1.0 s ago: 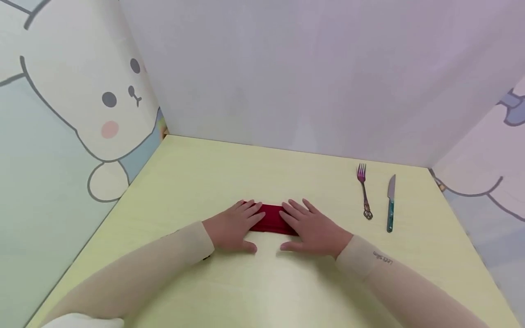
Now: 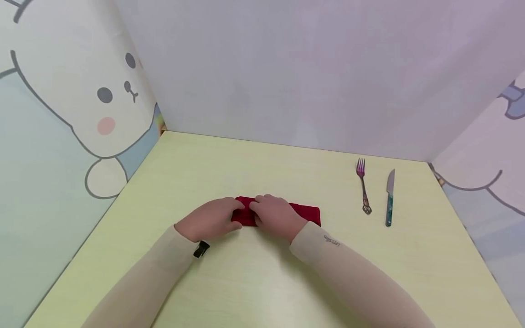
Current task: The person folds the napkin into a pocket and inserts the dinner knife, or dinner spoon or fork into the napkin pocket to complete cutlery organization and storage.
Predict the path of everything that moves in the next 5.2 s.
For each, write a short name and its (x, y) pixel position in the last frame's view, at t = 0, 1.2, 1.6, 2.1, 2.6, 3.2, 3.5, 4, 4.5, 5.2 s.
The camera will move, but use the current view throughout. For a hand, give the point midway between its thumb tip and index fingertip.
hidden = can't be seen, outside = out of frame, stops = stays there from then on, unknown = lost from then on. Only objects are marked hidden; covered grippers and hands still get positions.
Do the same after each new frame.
left hand: (239, 224) (239, 219) (239, 216) (239, 216) (240, 209) (239, 204) (239, 204) (256, 230) (255, 235) (262, 236)
right hand: (257, 219) (256, 229) (251, 230) (248, 234) (250, 236) (256, 239) (266, 242) (285, 239) (284, 235) unknown

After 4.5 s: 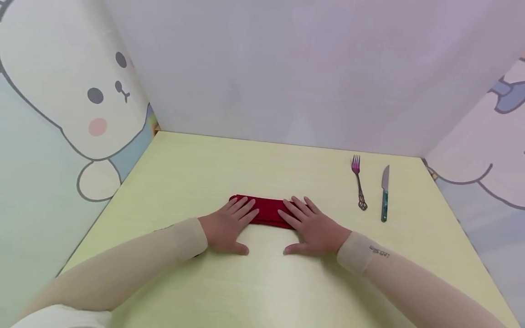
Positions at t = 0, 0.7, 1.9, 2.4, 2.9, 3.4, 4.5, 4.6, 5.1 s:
left hand: (253, 235) (259, 235) (230, 220) (232, 220) (237, 218) (241, 200) (260, 236) (260, 236) unknown

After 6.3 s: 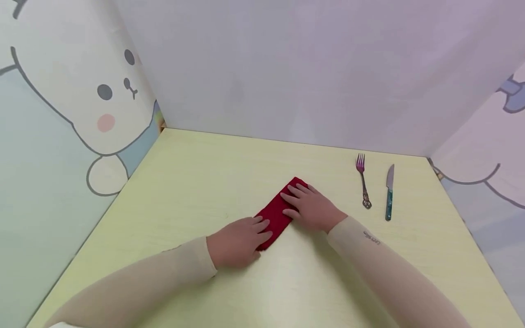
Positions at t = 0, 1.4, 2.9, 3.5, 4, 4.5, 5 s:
iridescent purple fork: (363, 180) (363, 180) (363, 180) (364, 180) (368, 178) (362, 177) (333, 180)
left hand: (265, 248) (284, 259) (285, 259) unknown
right hand: (284, 207) (284, 204) (373, 174) (366, 179) (367, 179) (361, 173) (332, 176)

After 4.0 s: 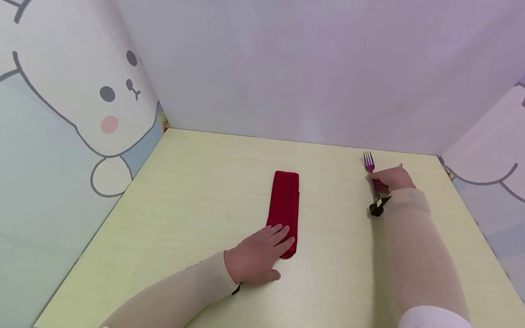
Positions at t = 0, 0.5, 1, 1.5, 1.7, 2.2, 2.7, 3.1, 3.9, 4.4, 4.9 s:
iridescent purple fork: (373, 179) (367, 179) (336, 181) (304, 185) (294, 185) (281, 180) (280, 191) (280, 196) (279, 194) (277, 202) (277, 202)
right hand: (373, 179) (367, 173) (337, 176) (304, 182) (295, 181) (283, 175) (279, 188) (284, 189) (287, 167) (283, 177) (282, 182)

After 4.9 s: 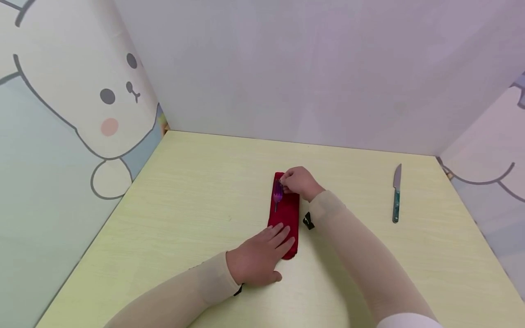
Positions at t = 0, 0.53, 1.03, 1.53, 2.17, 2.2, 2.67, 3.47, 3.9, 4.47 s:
teal-handled dinner knife: (397, 192) (397, 192) (397, 192) (397, 192) (397, 192) (397, 192) (397, 192) (399, 190) (396, 188) (370, 185)
right hand: (282, 183) (281, 183) (281, 182) (333, 179) (405, 189) (406, 190) (404, 192) (403, 190) (398, 186) (370, 183)

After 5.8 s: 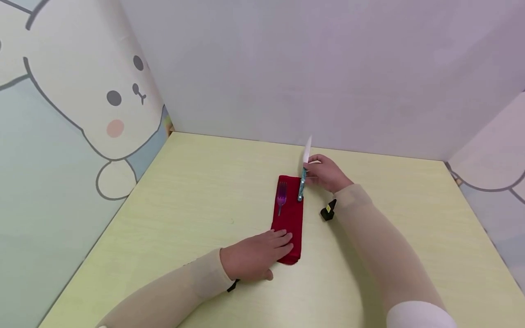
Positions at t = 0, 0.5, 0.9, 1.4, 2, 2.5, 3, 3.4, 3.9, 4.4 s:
teal-handled dinner knife: (304, 169) (300, 172) (299, 173) (298, 186) (300, 188) (299, 189) (299, 193) (296, 198) stops
right hand: (306, 164) (302, 169) (301, 170) (299, 187) (307, 172) (305, 165) (303, 174) (301, 183) (300, 186) (301, 189)

